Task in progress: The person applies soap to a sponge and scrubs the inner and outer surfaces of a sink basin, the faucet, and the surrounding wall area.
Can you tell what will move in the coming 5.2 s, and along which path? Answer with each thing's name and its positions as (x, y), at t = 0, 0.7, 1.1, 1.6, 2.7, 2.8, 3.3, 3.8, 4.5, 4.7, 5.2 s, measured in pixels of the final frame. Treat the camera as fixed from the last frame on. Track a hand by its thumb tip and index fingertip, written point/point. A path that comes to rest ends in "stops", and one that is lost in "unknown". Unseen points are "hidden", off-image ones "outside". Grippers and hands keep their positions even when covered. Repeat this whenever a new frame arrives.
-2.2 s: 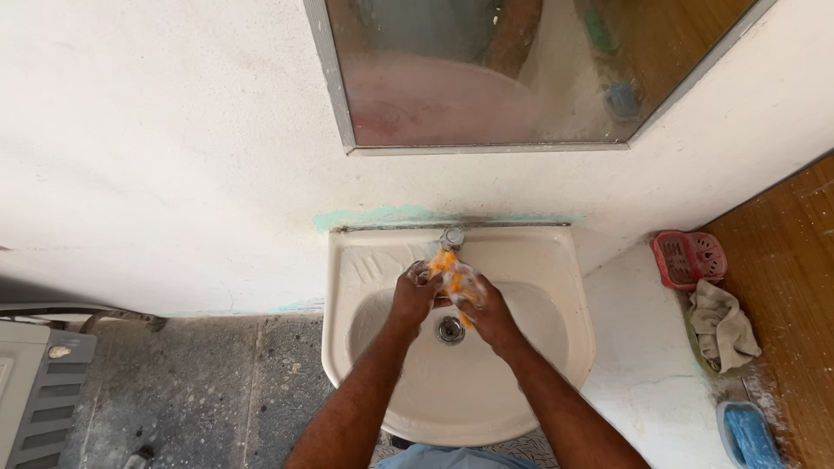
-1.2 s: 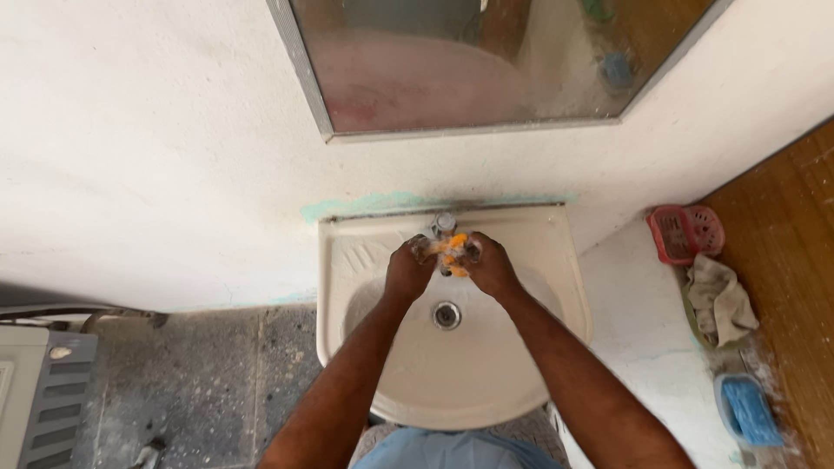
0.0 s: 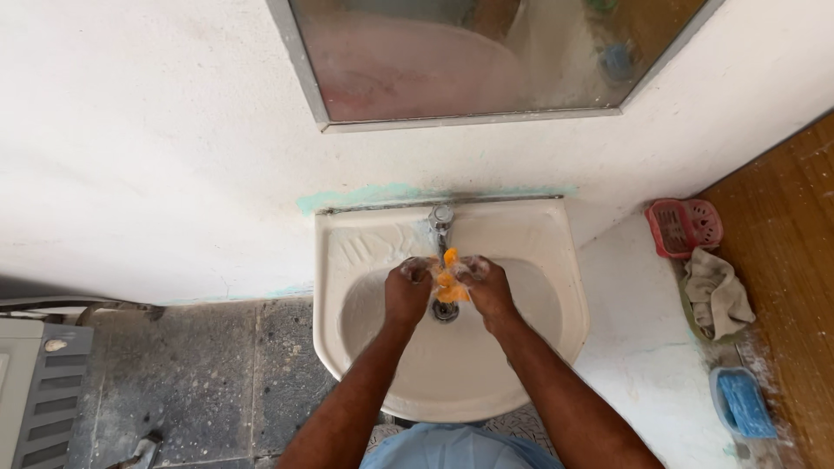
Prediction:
orange soapy sponge: (450, 279) (449, 272) (445, 265) (448, 272) (443, 273) (444, 269) (442, 271) (441, 270) (413, 225) (429, 242) (464, 226)
left hand: (426, 277)/(428, 265) (424, 264)/(427, 248) (428, 259)/(430, 254) (428, 264)/(433, 256) (431, 270)/(429, 247) (432, 271)/(427, 250) (435, 276)/(431, 248) (430, 275)/(432, 255) (414, 229)/(401, 212) (433, 258)/(418, 229) (460, 241)/(463, 212)
right hand: (459, 274)/(459, 266) (458, 264)/(468, 243) (460, 262)/(463, 244) (454, 264)/(459, 248) (448, 258)/(450, 251) (449, 262)/(454, 243) (451, 260)/(457, 245) (447, 264)/(462, 240) (470, 259)/(476, 226) (463, 291)/(465, 245) (463, 289)/(465, 249)

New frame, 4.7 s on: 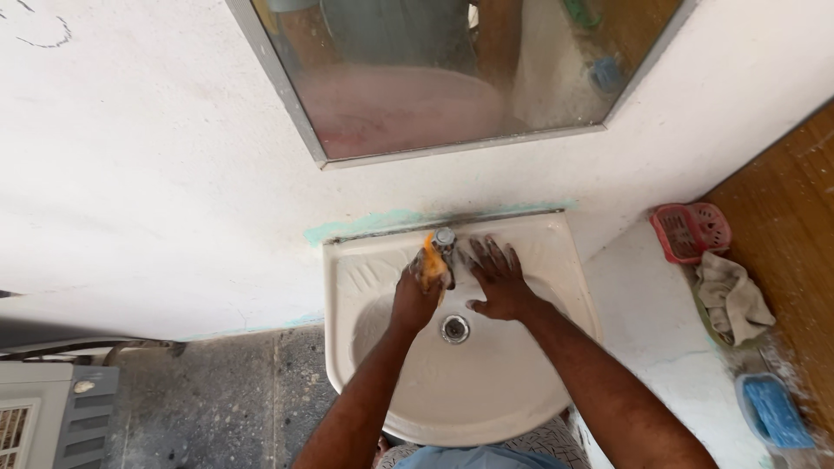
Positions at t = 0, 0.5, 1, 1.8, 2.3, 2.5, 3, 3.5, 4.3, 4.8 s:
orange soapy sponge: (433, 261) (466, 242) (456, 234) (464, 242) (483, 268) (474, 229) (448, 246) (453, 240) (456, 247) (449, 233)
left hand: (439, 276)/(421, 248) (463, 257)/(463, 228) (449, 238)/(444, 228) (457, 253)/(441, 221) (483, 284)/(465, 224) (456, 265)/(431, 228) (451, 271)/(446, 245) (455, 264)/(448, 243) (453, 265)/(445, 244) (452, 271)/(447, 247)
right hand: (471, 307)/(469, 260) (471, 304)/(470, 264) (471, 304)/(466, 255) (474, 304)/(473, 264) (471, 272)/(477, 243) (463, 235)/(473, 207) (447, 264)/(445, 244) (454, 240)/(458, 226) (458, 261)/(460, 242) (449, 242)/(453, 228)

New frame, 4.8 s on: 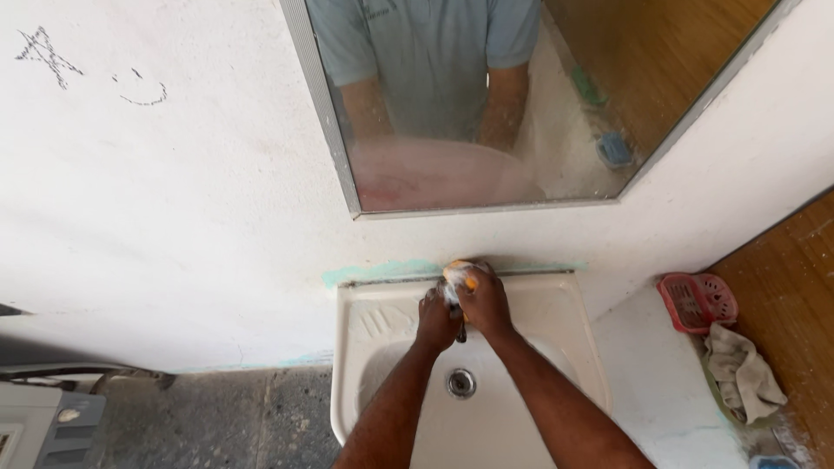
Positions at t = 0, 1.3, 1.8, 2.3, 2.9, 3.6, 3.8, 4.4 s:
orange soapy sponge: (460, 278) (458, 274) (471, 302) (478, 311) (465, 310) (452, 311) (467, 330) (465, 313)
left hand: (459, 314)/(456, 289) (461, 312)/(455, 289) (456, 307)/(457, 279) (466, 319)/(448, 282) (461, 316)/(444, 313) (453, 319)/(447, 305) (451, 324)/(448, 316) (452, 315)/(443, 309)
right hand: (460, 286)/(464, 272) (453, 280)/(458, 266) (468, 312)/(468, 294) (487, 336)/(472, 311) (464, 306)/(466, 286) (455, 328)/(453, 312) (468, 333)/(479, 311) (468, 318)/(473, 307)

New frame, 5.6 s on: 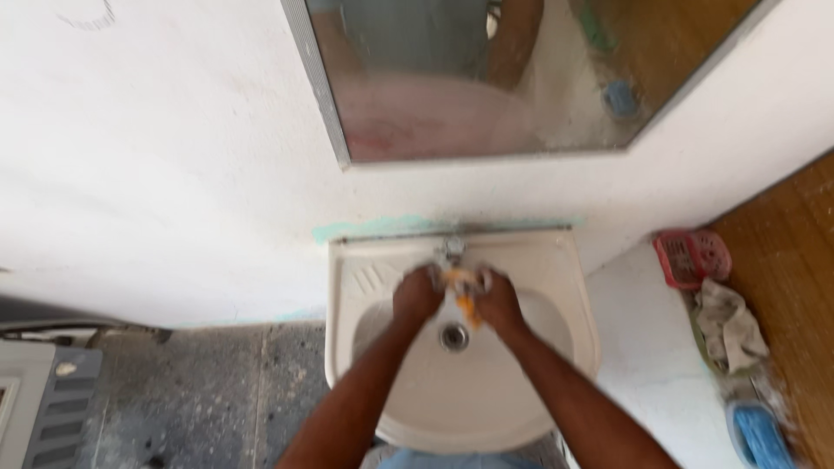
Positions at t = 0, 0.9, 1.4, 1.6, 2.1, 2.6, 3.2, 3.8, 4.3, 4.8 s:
orange soapy sponge: (463, 287) (466, 283) (472, 289) (482, 263) (465, 263) (487, 257) (473, 251) (499, 279) (503, 250) (549, 252)
left hand: (441, 284)/(438, 274) (441, 280)/(439, 269) (450, 282)/(443, 264) (454, 267)/(444, 244) (444, 255)/(441, 239) (430, 307)/(432, 267) (433, 326)/(430, 275) (495, 301)/(491, 263) (495, 283)/(489, 242) (472, 318)/(487, 279)
right hand: (469, 291)/(472, 274) (470, 281)/(477, 274) (486, 286)/(486, 277) (488, 259)/(489, 246) (470, 250)/(459, 237) (483, 282)/(486, 258) (474, 283)/(470, 262) (515, 286)/(510, 269) (532, 270)/(538, 245) (533, 278)/(543, 249)

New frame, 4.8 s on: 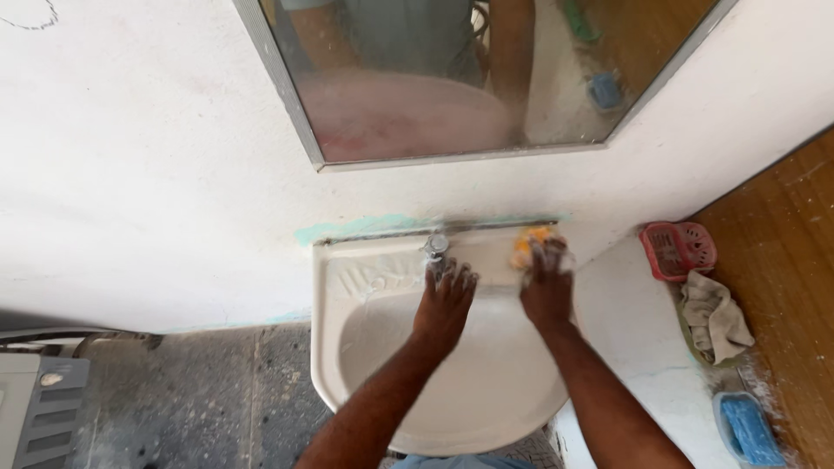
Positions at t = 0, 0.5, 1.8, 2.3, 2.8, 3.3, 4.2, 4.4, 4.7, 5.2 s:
orange soapy sponge: (533, 246) (504, 244) (454, 245) (507, 236) (543, 241) (541, 242) (494, 255) (482, 292) (432, 250) (417, 254)
left hand: (459, 316)/(471, 276) (458, 320)/(460, 278) (461, 324)/(459, 280) (463, 324)/(467, 275) (459, 321)/(466, 273) (477, 300)/(498, 260) (509, 320)/(497, 285) (488, 333)/(486, 307) (431, 285)/(434, 253) (411, 277)/(418, 249)
right hand: (518, 273)/(527, 244) (492, 269)/(497, 241) (460, 269)/(454, 247) (511, 260)/(519, 232) (534, 260)/(548, 238) (525, 268)/(534, 241) (495, 297)/(489, 266) (486, 328)/(488, 301) (445, 290)/(445, 258) (439, 275)/(433, 242)

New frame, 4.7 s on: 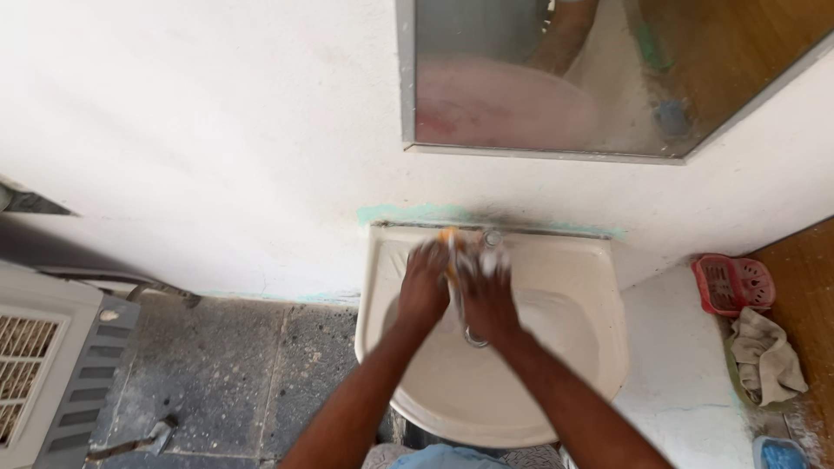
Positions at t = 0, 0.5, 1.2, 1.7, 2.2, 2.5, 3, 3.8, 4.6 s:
orange soapy sponge: (447, 245) (431, 247) (376, 243) (356, 265) (355, 267) (351, 289) (354, 285) (362, 287) hidden
left hand: (442, 280)/(448, 248) (423, 270)/(432, 243) (388, 264)/(377, 241) (368, 287)/(353, 258) (362, 293)/(354, 263) (359, 314)/(357, 282) (372, 323)/(370, 293) (373, 312)/(366, 281) (368, 334)/(366, 308)
right hand: (456, 286)/(459, 254) (451, 271)/(448, 237) (432, 271)/(414, 245) (392, 296)/(383, 258) (398, 304)/(382, 259) (393, 303)/(378, 256) (377, 292)/(368, 266) (379, 302)/(367, 265) (367, 359)/(351, 316)

